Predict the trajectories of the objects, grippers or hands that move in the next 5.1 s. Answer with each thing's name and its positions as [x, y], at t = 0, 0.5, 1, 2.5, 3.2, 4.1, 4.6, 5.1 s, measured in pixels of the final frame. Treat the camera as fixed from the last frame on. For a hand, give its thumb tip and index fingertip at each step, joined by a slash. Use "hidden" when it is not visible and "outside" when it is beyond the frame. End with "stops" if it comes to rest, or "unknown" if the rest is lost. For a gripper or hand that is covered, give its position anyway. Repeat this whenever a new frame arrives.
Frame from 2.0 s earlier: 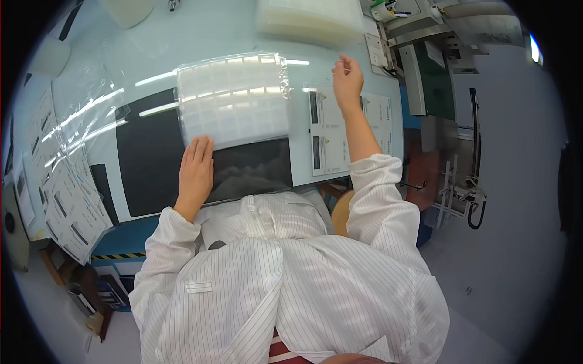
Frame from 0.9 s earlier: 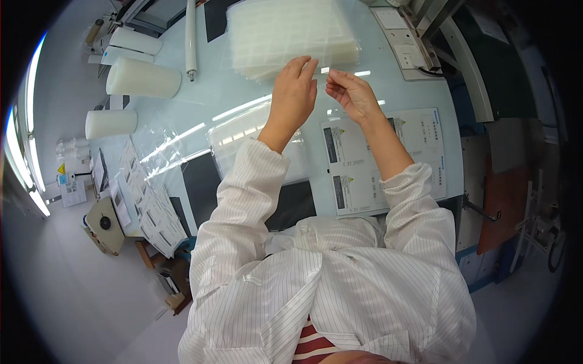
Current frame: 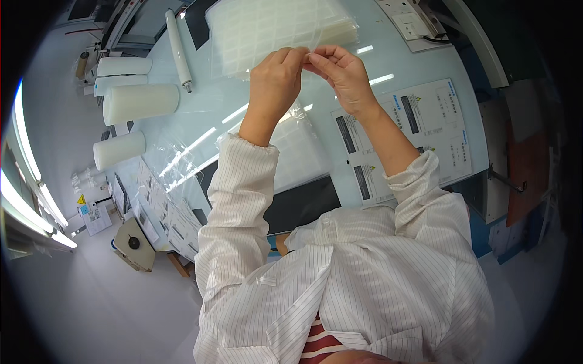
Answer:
clear grid-patterned plastic sheet: [266, 29] [263, 28] [294, 31] [285, 52] [279, 51] stops
left hand: [303, 60]/[306, 53] [294, 59]/[297, 53] [272, 100]/[281, 88] [337, 80]/[334, 75] [331, 83]/[319, 82] [323, 89]/[321, 84] stops
right hand: [316, 57]/[311, 52] [323, 41]/[312, 45] [334, 54]/[333, 53] [355, 76]/[343, 71] [342, 85]/[331, 72] [340, 86]/[329, 79] [344, 87]/[331, 82] unknown

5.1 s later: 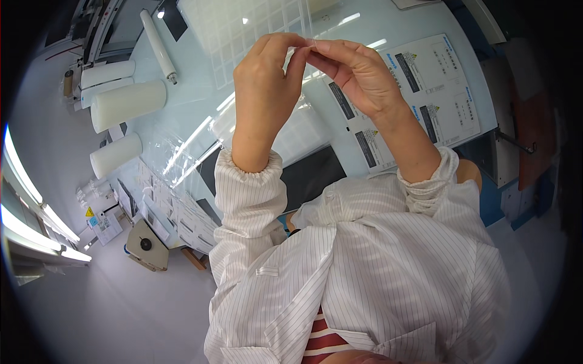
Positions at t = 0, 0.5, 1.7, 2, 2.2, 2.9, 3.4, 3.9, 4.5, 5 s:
clear grid-patterned plastic sheet: [255, 25] [255, 25] [256, 27] [256, 26] [253, 26] [253, 25] [251, 24] [247, 23] [238, 6] [248, 3]
thin transparent protective film: hidden hidden hidden hidden hidden hidden hidden [252, 14] outside hidden
left hand: [304, 51]/[301, 40] [306, 48]/[302, 44] [306, 53]/[306, 44] [312, 54]/[306, 48] [312, 50]/[302, 48] [310, 50]/[298, 51] [303, 46]/[296, 46] [289, 35]/[281, 39] outside outside/[108, 3]

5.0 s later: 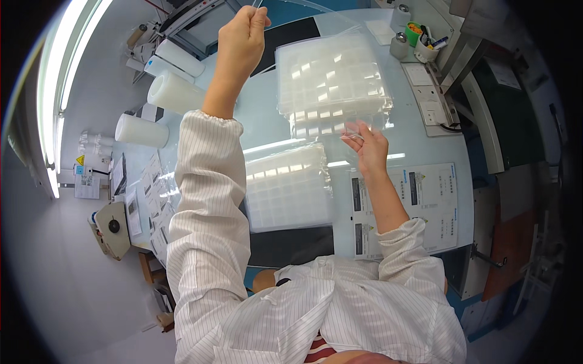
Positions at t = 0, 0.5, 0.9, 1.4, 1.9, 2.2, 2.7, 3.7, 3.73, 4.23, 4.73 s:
clear grid-patterned plastic sheet: [330, 89] [333, 88] [330, 94] [325, 96] [324, 104] [325, 105] [339, 117] [319, 139] [318, 138] [323, 169] [277, 197]
thin transparent protective film: [296, 23] [242, 22] [183, 86] [172, 143] [198, 163] [193, 171] [178, 170] [188, 174] stops
left hand: [261, 9]/[262, 19] outside/[218, 1] [152, 43]/[163, 55] [130, 105]/[137, 118] [129, 139]/[130, 149] [125, 153]/[126, 163] [137, 157]/[141, 160] [309, 152]/[320, 151] [309, 152]/[321, 150] [294, 148]/[308, 138] [257, 221]/[254, 214]
right hand: [363, 123]/[357, 121] [366, 123]/[360, 124] [379, 125]/[373, 122] [361, 125]/[360, 115] [371, 129]/[370, 118] [371, 129]/[369, 120] [369, 133]/[362, 129] [370, 139]/[370, 123] [369, 139]/[370, 123] [393, 188]/[394, 154] [325, 187]/[333, 165]

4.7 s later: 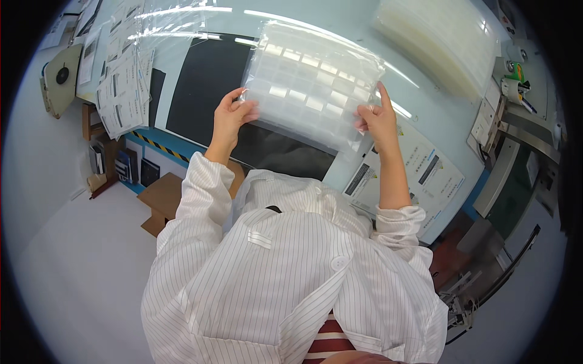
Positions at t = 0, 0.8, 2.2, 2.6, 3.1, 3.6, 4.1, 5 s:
clear grid-patterned plastic sheet: [437, 38] [437, 38] [436, 35] [444, 37] [450, 40] [455, 46] stops
left hand: [251, 99]/[248, 87] [249, 75]/[244, 68] [359, 3]/[357, 7] [443, 99]/[460, 91] [449, 99]/[457, 93] [447, 96]/[455, 92] [452, 93]/[459, 90] [463, 84]/[465, 82]
right hand: [361, 106]/[377, 89] [462, 99]/[469, 99] [473, 114]/[468, 107] [459, 106]/[455, 96] [460, 109]/[454, 94] [460, 107]/[452, 95] [459, 101]/[454, 95] [467, 97]/[455, 87]

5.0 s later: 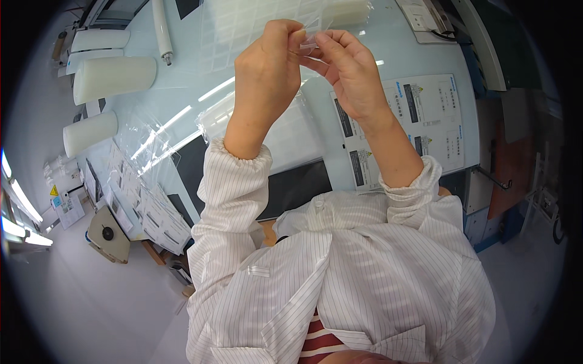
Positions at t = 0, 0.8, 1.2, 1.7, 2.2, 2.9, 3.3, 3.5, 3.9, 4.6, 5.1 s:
clear grid-patterned plastic sheet: [260, 18] [265, 0] [279, 4] [277, 1] [284, 29] [262, 129] stops
thin transparent protective film: [269, 14] outside [124, 105] [153, 143] stops
right hand: [326, 33]/[315, 36] [342, 38]/[327, 40] [358, 30]/[344, 31] [357, 29]/[347, 22] [361, 65]/[354, 45] [315, 153]/[321, 154] [344, 75]/[348, 76] [377, 5]/[375, 4] outside [362, 18]/[354, 20] [352, 32]/[340, 33]

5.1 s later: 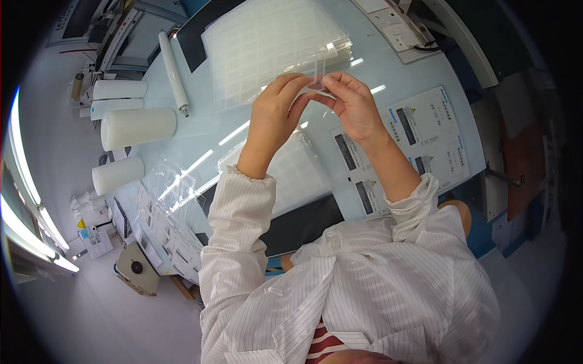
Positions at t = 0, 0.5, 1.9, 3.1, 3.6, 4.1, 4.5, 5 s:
clear grid-patterned plastic sheet: [266, 53] [266, 56] [266, 57] [270, 65] [266, 81] [267, 173] [268, 173] [272, 168]
thin transparent protective film: hidden [270, 56] [187, 59] [168, 194] stops
left hand: [308, 92]/[309, 79] [311, 95]/[315, 83] [144, 63]/[159, 53] [146, 198]/[139, 194] [223, 103]/[234, 105] [239, 204]/[242, 199] [240, 204]/[238, 205] [251, 122]/[249, 119]
right hand: [330, 77]/[320, 79] [335, 79]/[324, 75] [315, 74]/[313, 81] [350, 58]/[346, 61] [346, 79]/[342, 67] [323, 177]/[316, 160] [322, 184]/[323, 166] [342, 60]/[340, 63]

